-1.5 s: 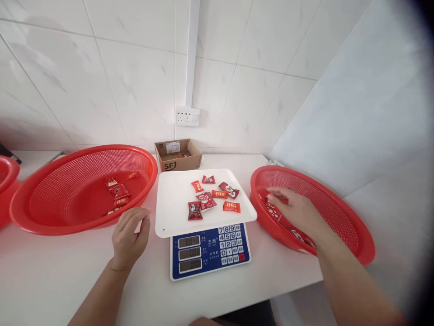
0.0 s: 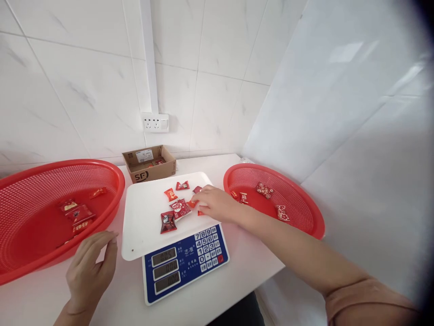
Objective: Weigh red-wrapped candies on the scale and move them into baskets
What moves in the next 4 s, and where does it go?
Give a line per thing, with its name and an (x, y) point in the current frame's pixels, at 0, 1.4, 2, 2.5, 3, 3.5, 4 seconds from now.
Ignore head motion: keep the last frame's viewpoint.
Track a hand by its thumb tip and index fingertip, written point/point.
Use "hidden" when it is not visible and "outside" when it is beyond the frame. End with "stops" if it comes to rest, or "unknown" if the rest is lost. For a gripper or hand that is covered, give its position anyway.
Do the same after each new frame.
orange-red wrapped candy: (193, 204) (236, 197) hidden hidden hidden hidden hidden
pair of red wrapped candies: (174, 215) (174, 215) (174, 215) (174, 215) (174, 215) (177, 212) (81, 203)
dark red candy with white print: (198, 190) (198, 190) (189, 202) (199, 200) stops
left hand: (114, 238)/(118, 236) (111, 237)/(115, 233) (108, 238)/(115, 234) (111, 239)/(118, 234) (140, 234)/(142, 222) (185, 217)/(179, 204) (89, 204)/(81, 197)
right hand: (200, 206)/(192, 204) (234, 196)/(237, 200) (196, 208)/(193, 191) (233, 216)/(234, 198) (241, 210)/(239, 200) stops

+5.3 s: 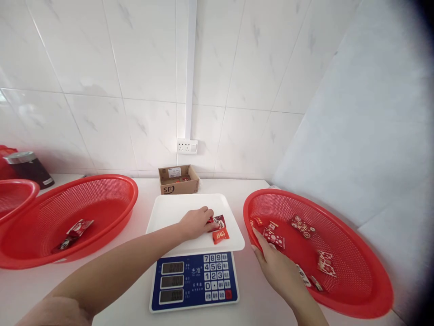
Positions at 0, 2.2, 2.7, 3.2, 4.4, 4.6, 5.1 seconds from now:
red plastic basket: (315, 249) (315, 249) (312, 238) (270, 186) (308, 230) (315, 238) (313, 244)
dark red candy with white print: (218, 222) hidden (103, 221) stops
right hand: (259, 244)/(254, 231) (300, 288)/(287, 287) (343, 274)/(353, 277) (300, 219)/(297, 217) unknown

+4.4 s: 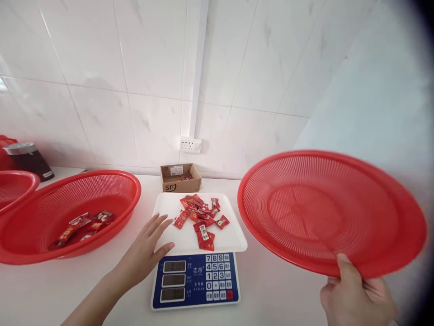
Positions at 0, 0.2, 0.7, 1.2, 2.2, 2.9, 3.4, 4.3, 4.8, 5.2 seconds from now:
red plastic basket: (314, 235) (320, 242) (318, 248) stops
long red candy packet: hidden hidden hidden (200, 206) (224, 267) (252, 317) (253, 316) (217, 291) outside outside
red candy with white label: (203, 234) (203, 234) (203, 234) (203, 234) (203, 234) (206, 236) (206, 263) outside outside outside
left hand: (170, 241)/(172, 221) (186, 229)/(189, 212) (199, 222)/(202, 203) (198, 217)/(206, 206) (219, 280)/(230, 276) (214, 260)/(217, 243) (207, 244)/(209, 242) (189, 265)/(197, 267) outside outside

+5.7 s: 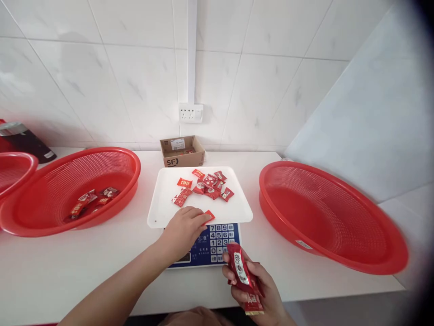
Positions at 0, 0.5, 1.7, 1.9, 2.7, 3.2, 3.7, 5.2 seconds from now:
long red candy packet: (251, 299) (246, 295) (258, 304) (250, 309) (277, 285) (277, 286) (277, 286) (291, 277)
red candy with white label: (240, 267) (237, 263) (251, 259) (241, 274) hidden hidden hidden hidden
orange-red candy with yellow lettering: (208, 216) (232, 247) (244, 276) (233, 295) (266, 266) (263, 266) (265, 266) (285, 254)
red wrapped candy: hidden hidden (223, 220) (230, 227) (253, 249) (250, 249) (250, 249) (266, 235)
small orange candy: (184, 183) (184, 183) (184, 183) (184, 183) (184, 183) (184, 183) hidden (162, 187)
left hand: (204, 224)/(212, 218) (236, 276)/(240, 262) (218, 216)/(223, 215) (227, 263)/(239, 263) (197, 213)/(201, 206) (232, 206)/(233, 191) (226, 178)/(225, 175) (168, 190)/(167, 183)
right hand: (245, 261)/(232, 248) (238, 252)/(226, 257) (249, 263)/(239, 252) (241, 280)/(230, 269) (266, 256)/(261, 247) (266, 256)/(259, 248) (265, 256)/(256, 248) (288, 244)/(278, 227)

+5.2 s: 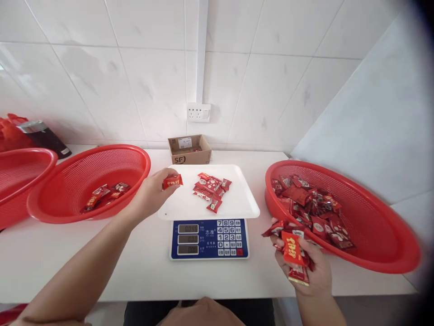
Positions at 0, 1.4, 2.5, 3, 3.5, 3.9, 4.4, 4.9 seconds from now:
red plastic basket: (92, 184) (92, 184) hidden hidden (27, 205) stops
long red candy packet: (298, 270) (288, 253) (290, 256) (283, 254) (293, 262) (286, 260) (295, 266) (298, 270)
orange-red candy with yellow lettering: (292, 248) (280, 229) (281, 231) (273, 230) (282, 235) (276, 234) (284, 239) (287, 242)
red wrapped candy: (273, 229) (261, 214) (263, 217) (257, 217) (264, 220) (259, 220) (265, 224) (268, 227)
small orange candy: (172, 181) (174, 197) (174, 197) (174, 197) (174, 197) (175, 197) (141, 186) (109, 176)
left hand: (178, 183)/(177, 178) (210, 208)/(212, 192) unknown
right hand: (295, 238)/(285, 222) (283, 217)/(274, 210) (282, 222)/(275, 216) (275, 221)/(270, 216) (282, 225)/(277, 220) (277, 224)/(271, 221) (285, 229)/(277, 222) (288, 230)/(282, 224)

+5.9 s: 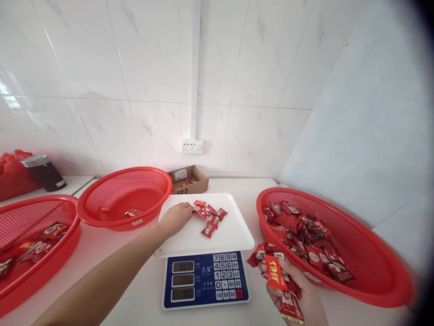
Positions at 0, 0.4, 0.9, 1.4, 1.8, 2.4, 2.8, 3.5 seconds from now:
long red candy packet: (290, 305) (288, 301) (276, 291) (276, 286) (276, 291) (282, 295) (285, 299) (279, 298)
orange-red candy with yellow lettering: (275, 273) (273, 270) (262, 263) (261, 260) (262, 264) (267, 267) (270, 270) (265, 268)
red wrapped candy: (257, 255) (256, 253) (248, 248) (248, 246) (248, 249) (252, 251) (254, 253) (248, 252)
small orange candy: (199, 204) (199, 204) (198, 203) (171, 205) (149, 207) stops
small red candy: (195, 210) (166, 206) (124, 200) (124, 200) (124, 200) hidden hidden hidden
red candy with white dots: (206, 213) (206, 213) (206, 213) (206, 213) (208, 212) (161, 207) (122, 202) (122, 202)
small red candy with pale label: (209, 230) (209, 230) (209, 230) (209, 230) (209, 230) (209, 230) (210, 228) (143, 201)
left hand: (192, 213)/(193, 214) (151, 192)/(150, 190) (190, 208)/(199, 207) (155, 191)/(158, 189) (208, 214)/(209, 209) (160, 190)/(162, 187) (210, 234)/(213, 227) (192, 212)/(193, 203)
right hand: (275, 262)/(268, 257) (274, 259)/(267, 255) (263, 250)/(257, 249) (262, 249)/(258, 248) (264, 250)/(258, 248) (268, 253)/(261, 251) (269, 256)/(263, 253) (264, 255)/(258, 250)

